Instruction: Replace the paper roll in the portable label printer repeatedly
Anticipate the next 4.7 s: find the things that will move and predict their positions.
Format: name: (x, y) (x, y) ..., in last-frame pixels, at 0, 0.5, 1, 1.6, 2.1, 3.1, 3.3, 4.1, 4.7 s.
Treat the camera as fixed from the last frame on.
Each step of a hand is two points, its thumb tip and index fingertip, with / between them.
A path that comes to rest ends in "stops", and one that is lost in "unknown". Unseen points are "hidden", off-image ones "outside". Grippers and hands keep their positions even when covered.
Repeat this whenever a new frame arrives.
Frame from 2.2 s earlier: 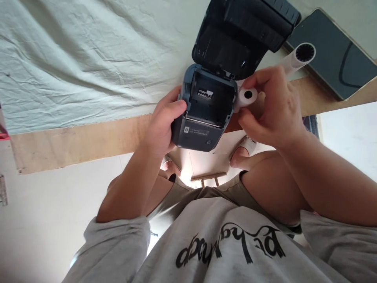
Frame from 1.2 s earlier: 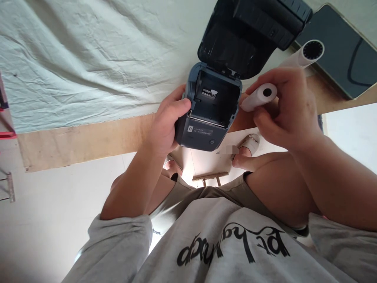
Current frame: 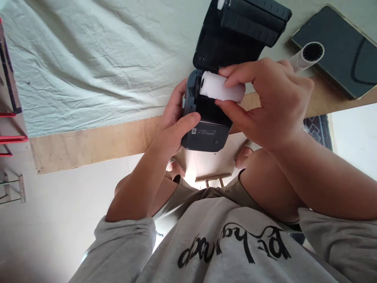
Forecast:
white paper roll with small core: (222, 87) (211, 97) (207, 103) (210, 111) (209, 112) (206, 132) (206, 134) (199, 134) (213, 109)
left hand: (201, 110)/(201, 83) (195, 107)/(200, 83) (193, 101)/(202, 84) (203, 127)/(188, 73) (202, 137)/(189, 74) (183, 101)/(195, 79) (181, 97)/(202, 83) (173, 92)/(189, 101) (189, 94)/(209, 87)
right hand: (224, 104)/(227, 90) (223, 102)/(223, 87) (228, 109)/(222, 107) (246, 102)/(251, 88) (248, 90)/(245, 54) (219, 122)/(220, 74) unknown

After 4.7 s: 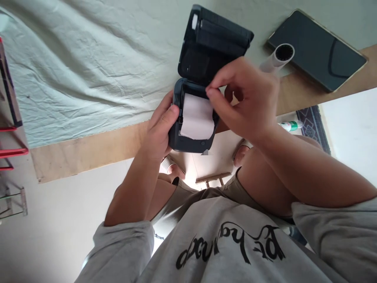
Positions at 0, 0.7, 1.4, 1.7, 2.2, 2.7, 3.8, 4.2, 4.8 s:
white paper roll with small core: (198, 110) (206, 115) (240, 85) (234, 89) stops
thin paper roll with wide black core: (277, 60) (277, 60) (277, 60) (277, 60) (262, 78) (241, 80) (195, 116) (196, 134) (191, 136)
left hand: (174, 97)/(193, 90) (178, 99)/(197, 97) (172, 97)/(191, 96) (173, 97)/(191, 96) (174, 96)/(191, 96) (174, 96)/(191, 93) (193, 128)/(181, 82) (193, 131)/(183, 88) (180, 112)/(189, 98)
right hand: (216, 90)/(217, 89) (214, 123)/(209, 98) (230, 100)/(237, 78) unknown

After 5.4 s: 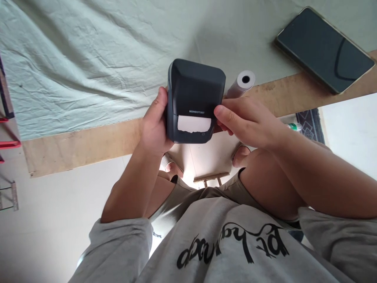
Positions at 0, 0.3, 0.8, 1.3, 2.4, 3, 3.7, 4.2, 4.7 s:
white paper roll with small core: (241, 84) (241, 84) (241, 84) (241, 84) (241, 84) (241, 84) (241, 84) (242, 86) (233, 105)
thin paper roll with wide black core: (194, 123) (192, 122) (196, 103) (199, 104) (205, 113) (310, 42) (278, 63) stops
left hand: (155, 84)/(194, 86) (150, 86)/(183, 92) (163, 87)/(192, 87) (175, 91)/(194, 96) (177, 96)/(195, 102) (164, 85)/(198, 93) (173, 91)/(196, 92) (173, 93)/(195, 96) (167, 84)/(197, 95)
right hand: (212, 109)/(225, 127) (205, 124)/(222, 126) (235, 88)/(266, 96) (211, 97)/(207, 92) (210, 121)/(206, 104) (282, 63)/(287, 52) (251, 102)/(257, 67) (241, 98)/(243, 74) (228, 118)/(226, 92)

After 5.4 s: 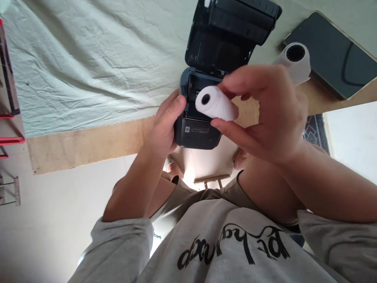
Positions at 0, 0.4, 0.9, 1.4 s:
white paper roll with small core: (217, 105) (208, 99) (204, 111) (203, 130)
left hand: (169, 87)/(200, 96) (180, 94)/(200, 99) (199, 122)/(190, 77) (197, 127)/(190, 83)
right hand: (216, 125)/(221, 90) (216, 105)/(216, 100) (220, 125)/(226, 115) (252, 102)/(251, 46)

